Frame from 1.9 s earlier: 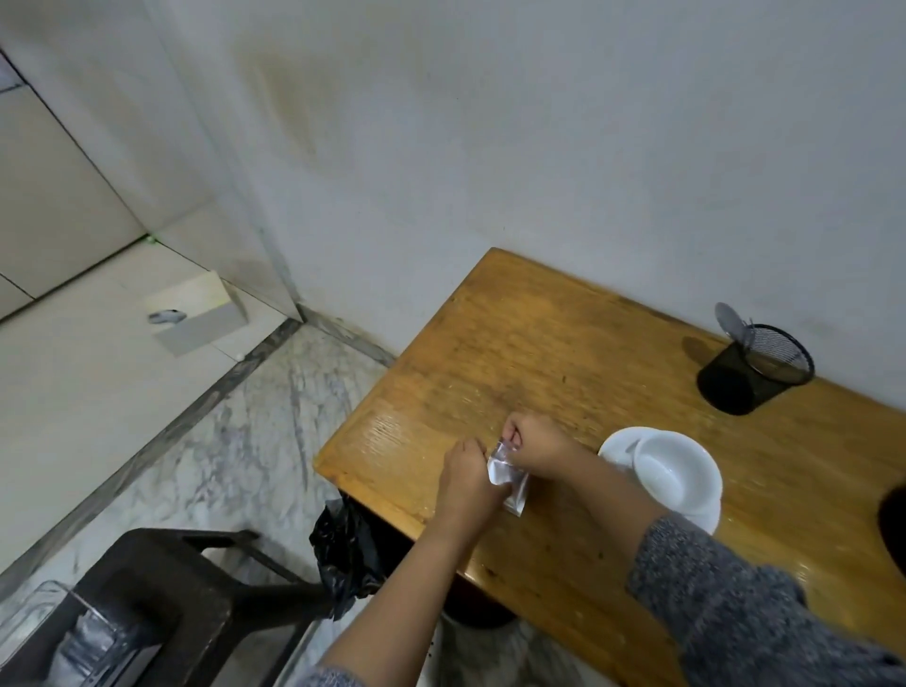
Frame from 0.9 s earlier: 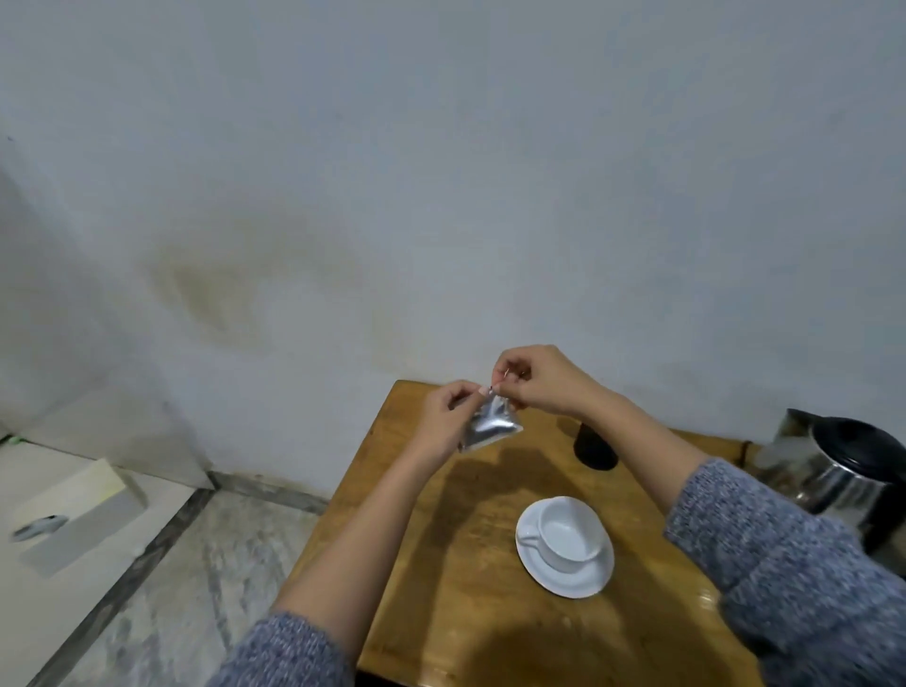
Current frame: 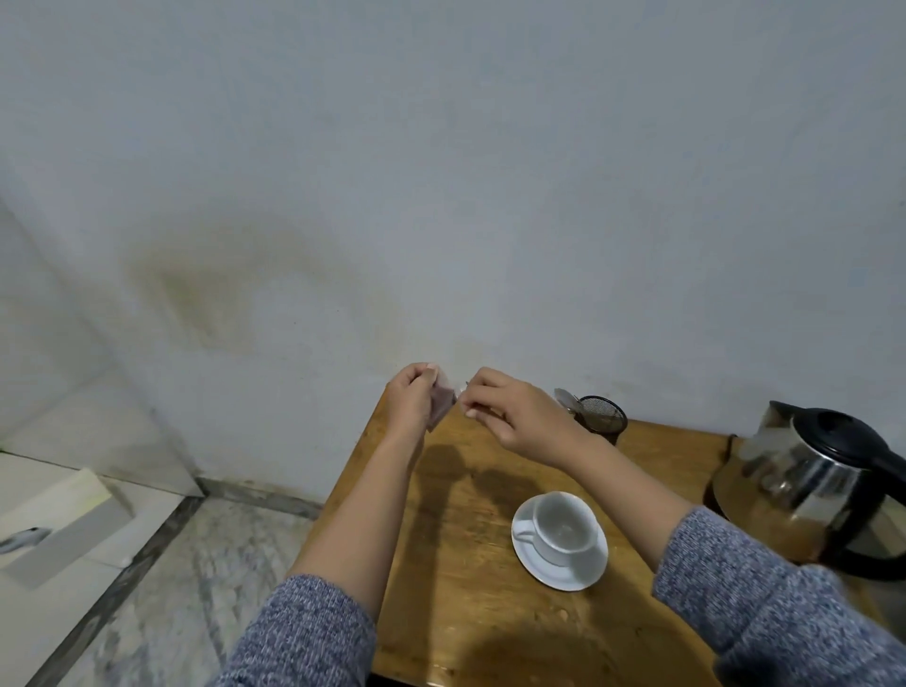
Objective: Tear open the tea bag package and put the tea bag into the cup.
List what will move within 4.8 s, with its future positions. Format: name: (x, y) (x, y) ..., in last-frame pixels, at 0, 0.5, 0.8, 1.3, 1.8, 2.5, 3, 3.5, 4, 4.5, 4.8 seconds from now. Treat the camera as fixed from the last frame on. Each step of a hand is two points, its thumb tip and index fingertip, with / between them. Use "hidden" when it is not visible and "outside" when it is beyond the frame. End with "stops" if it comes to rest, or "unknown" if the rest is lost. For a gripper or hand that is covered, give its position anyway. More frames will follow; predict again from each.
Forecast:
silver foil tea sachet: (440, 402) (395, 405) (358, 393) (330, 436) (315, 459) (561, 431) (595, 488) (576, 510) (570, 501) stops
narrow silver foil strip: hidden (423, 408) (427, 428) (417, 536) (400, 561) hidden hidden (408, 558) stops
left hand: (431, 369)/(443, 388) (385, 382)/(395, 400) (348, 371)/(355, 379) (323, 408)/(328, 415) (310, 434)/(315, 438) (553, 416)/(552, 413) (584, 493)/(590, 451) (564, 494)/(569, 498) (552, 502)/(552, 501) stops
right hand: (468, 408)/(464, 413) (431, 415)/(431, 423) (431, 420)/(428, 426) (440, 523)/(433, 521) (424, 540)/(411, 537) (557, 452)/(555, 457) (612, 487)/(612, 488) (590, 500)/(585, 501) (573, 498)/(582, 513) (572, 503)/(588, 517) (569, 501)/(580, 510)

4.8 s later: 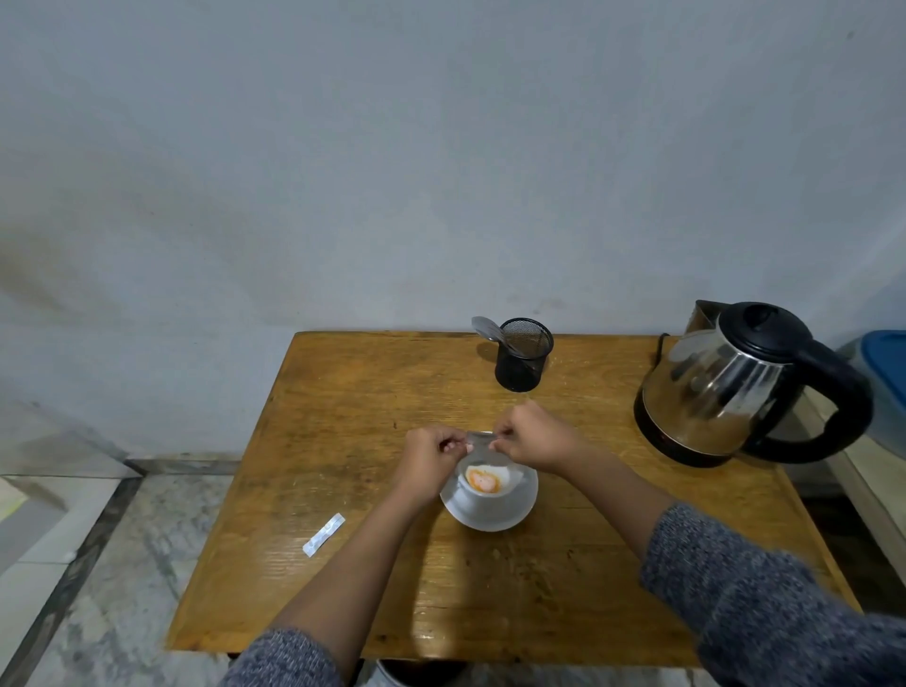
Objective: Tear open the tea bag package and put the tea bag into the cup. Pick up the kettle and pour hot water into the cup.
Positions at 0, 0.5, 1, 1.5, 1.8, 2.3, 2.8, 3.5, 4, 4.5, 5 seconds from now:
silver foil tea sachet: (481, 449) (478, 448) (477, 449) (456, 438) (368, 460) (322, 540) stops
steel electric kettle with black handle: (725, 384) (725, 384) (725, 384) (725, 384) (725, 384) (725, 384) (725, 384) (725, 384) (716, 386) (712, 386) (726, 365)
left hand: (468, 445)/(469, 442) (465, 446)/(468, 445) (461, 447)/(466, 449) (432, 441)/(440, 438) (343, 467)/(341, 471) (293, 558)/(298, 558) (314, 564)/(309, 531) (450, 460)/(460, 459) (442, 471)/(456, 470) (445, 469)/(459, 474) (458, 466)/(476, 470)
right hand: (490, 445)/(502, 452) (489, 442)/(497, 452) (485, 440)/(477, 440) (465, 437)/(466, 441) (384, 462)/(378, 445) (349, 528)/(337, 528) (338, 567)/(337, 551) (751, 364)/(753, 345) (880, 403)/(845, 396) (855, 413)/(826, 415) (887, 386)/(856, 390)

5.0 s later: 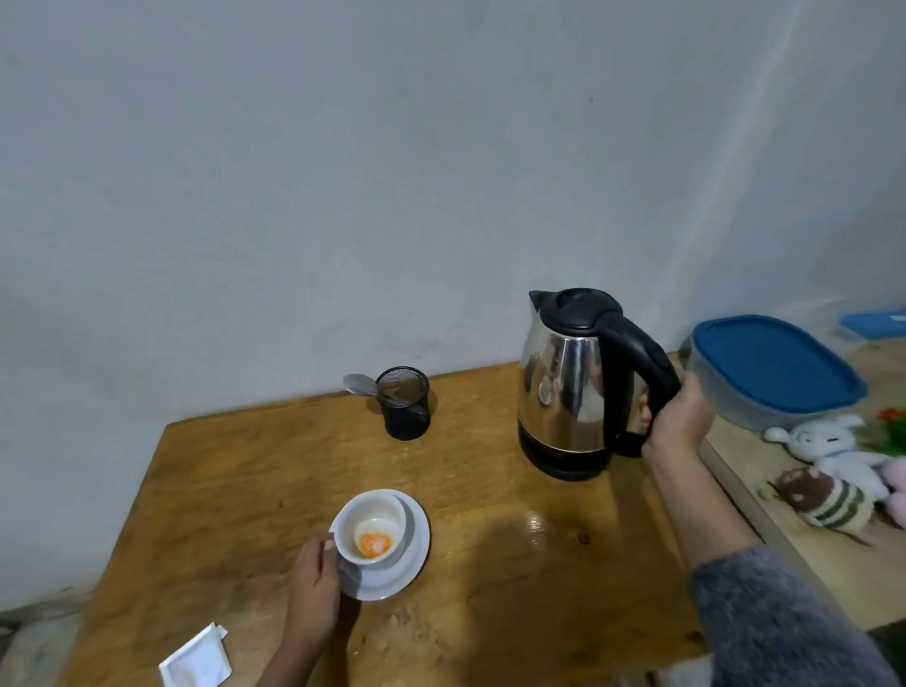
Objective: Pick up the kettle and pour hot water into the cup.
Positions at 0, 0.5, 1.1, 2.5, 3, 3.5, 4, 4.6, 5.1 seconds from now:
steel electric kettle with black handle: (572, 380) (489, 452) (469, 505) (466, 523) (472, 523) stops
right hand: (678, 378)/(656, 386) (587, 388)/(577, 411) (524, 412)/(529, 456) (507, 419)/(522, 465) (511, 420)/(525, 467) (513, 424)/(527, 470) (513, 421)/(529, 468) (510, 423)/(520, 472) (509, 426)/(521, 474)

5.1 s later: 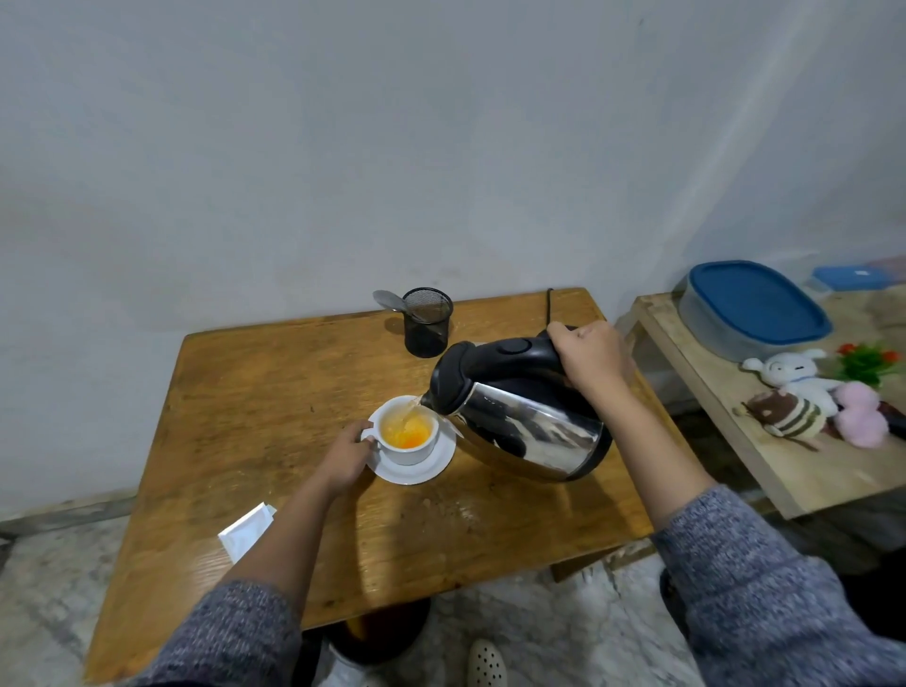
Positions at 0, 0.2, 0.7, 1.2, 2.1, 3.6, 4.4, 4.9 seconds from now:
steel electric kettle with black handle: (520, 411) (521, 413) (524, 413) (521, 416) (516, 415) (599, 316) (595, 318) (584, 318)
right hand: (554, 326)/(569, 361) (555, 326)/(570, 363) (558, 327)/(572, 364) (555, 329)/(569, 366) (546, 328)/(560, 365) (704, 304)/(692, 315) (687, 323)/(674, 325) (682, 318)/(668, 320)

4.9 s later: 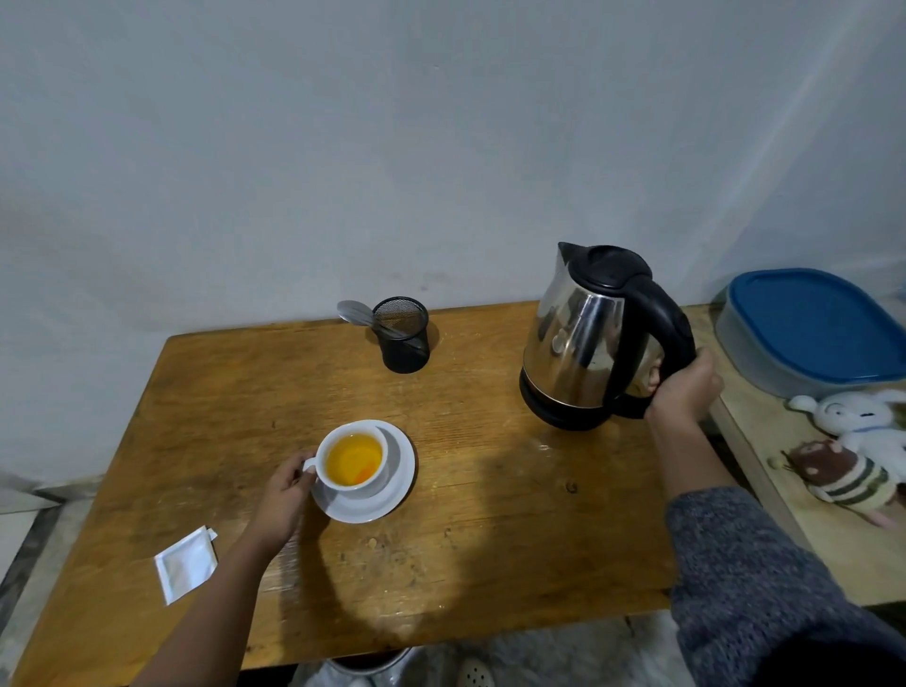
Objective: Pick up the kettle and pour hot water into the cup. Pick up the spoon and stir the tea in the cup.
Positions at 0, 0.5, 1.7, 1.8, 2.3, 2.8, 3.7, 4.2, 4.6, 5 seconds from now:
steel electric kettle with black handle: (585, 337) (583, 342) (610, 341) stops
metal spoon: (378, 324) (378, 324) (378, 324) (378, 324) (376, 325) (379, 324) (370, 269) (364, 429) (344, 442) (347, 453)
right hand: (694, 353)/(673, 355) (694, 349)/(676, 358) (524, 300)/(517, 294) (461, 317)/(453, 315) (395, 325)/(396, 329) (403, 327)/(395, 337) (382, 293)/(382, 294) (384, 399)/(384, 406) (344, 437)/(350, 430) (343, 438)/(354, 443)

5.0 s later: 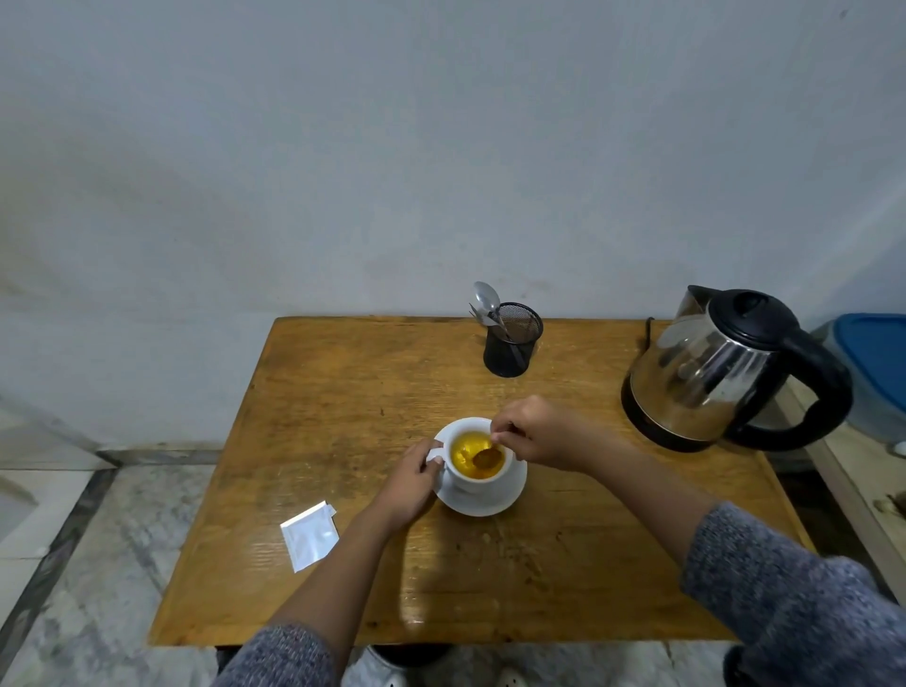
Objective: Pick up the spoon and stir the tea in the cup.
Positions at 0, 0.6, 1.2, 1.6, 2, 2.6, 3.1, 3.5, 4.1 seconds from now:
metal spoon: (494, 446) (483, 440) (476, 441) (481, 453) (489, 440) (487, 440) (480, 444) (472, 457) (477, 457)
right hand: (492, 432)/(495, 438) (486, 422)/(495, 437) (479, 425)/(484, 436) (481, 436)/(492, 453) (497, 420)/(502, 433) (495, 421)/(501, 438) (484, 428)/(490, 444) (475, 446)/(487, 463) (480, 443)/(491, 457)

